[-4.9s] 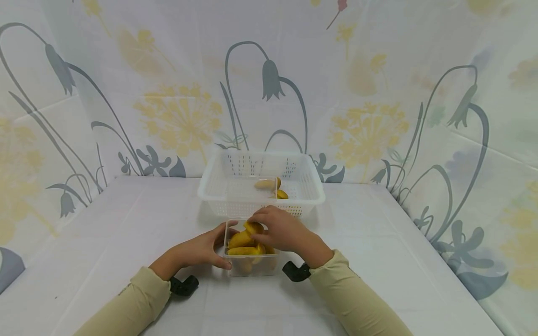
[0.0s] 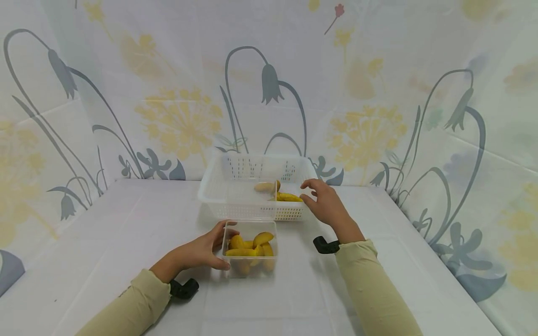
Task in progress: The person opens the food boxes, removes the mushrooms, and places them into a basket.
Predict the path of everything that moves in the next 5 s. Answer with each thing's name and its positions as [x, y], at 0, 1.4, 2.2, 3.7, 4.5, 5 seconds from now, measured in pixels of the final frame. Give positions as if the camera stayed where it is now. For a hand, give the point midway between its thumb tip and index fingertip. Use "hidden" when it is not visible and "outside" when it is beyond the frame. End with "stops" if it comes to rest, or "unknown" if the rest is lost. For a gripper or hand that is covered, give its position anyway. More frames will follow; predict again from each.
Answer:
yellow mushroom with long slender stem: [245, 252] [245, 252] [245, 252] [250, 244] [254, 226] [260, 206]
right hand: [303, 192] [275, 210] [263, 238] [257, 248] [266, 232] [274, 216]

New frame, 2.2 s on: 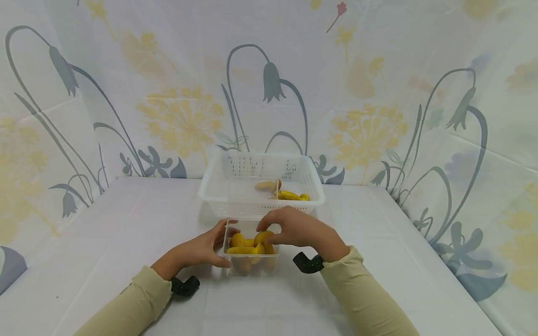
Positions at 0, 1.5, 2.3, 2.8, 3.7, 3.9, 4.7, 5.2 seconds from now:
yellow mushroom with long slender stem: [246, 250] [251, 242] [255, 224] [262, 204] [281, 179] [284, 178] [288, 179] [287, 182]
right hand: [264, 237] [258, 246] [267, 230] [275, 214] [291, 190] stops

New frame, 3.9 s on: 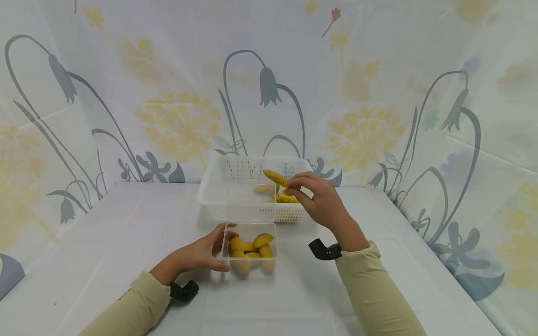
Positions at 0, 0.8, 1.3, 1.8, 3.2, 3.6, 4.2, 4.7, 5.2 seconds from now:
yellow mushroom with long slender stem: [281, 180] [285, 181] [284, 184] [286, 189] [289, 199] stops
right hand: [290, 191] [291, 191] [291, 194] [291, 197] [288, 201] [283, 202] [270, 214] [258, 229] [256, 236]

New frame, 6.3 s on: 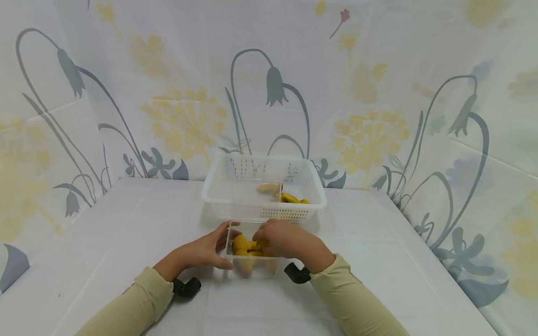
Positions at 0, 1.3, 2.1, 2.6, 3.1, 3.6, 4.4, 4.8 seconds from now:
yellow mushroom with wide brownish cap: [266, 247] [268, 240] [278, 214] [293, 191] [303, 182] [302, 184] [297, 194] [291, 197]
right hand: [261, 246] [266, 238] [281, 210] [296, 189] [308, 179] [306, 182] [300, 191] [299, 192]

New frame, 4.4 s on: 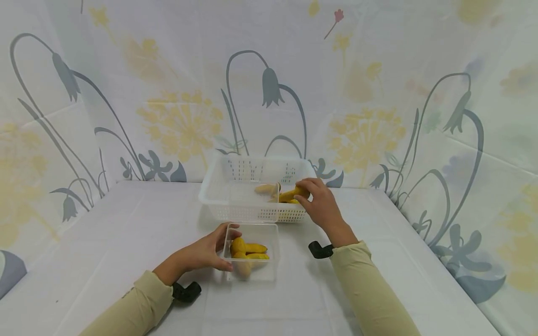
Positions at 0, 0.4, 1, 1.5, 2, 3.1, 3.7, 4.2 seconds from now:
right hand: [298, 191] [297, 192] [291, 197] [279, 204] [265, 217] [250, 251] [252, 255] [253, 255]

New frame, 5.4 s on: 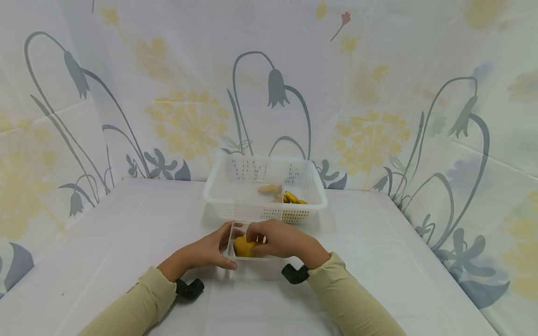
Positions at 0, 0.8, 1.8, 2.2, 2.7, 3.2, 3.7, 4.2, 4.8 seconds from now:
yellow mushroom with bulbous stem: [247, 247] [246, 237] [273, 202] [286, 191] [297, 184] [304, 183] [309, 183] [296, 197] [296, 197]
right hand: [253, 247] [254, 236] [279, 205] [291, 193] [302, 186] [309, 184] [313, 187] [312, 189] [301, 192]

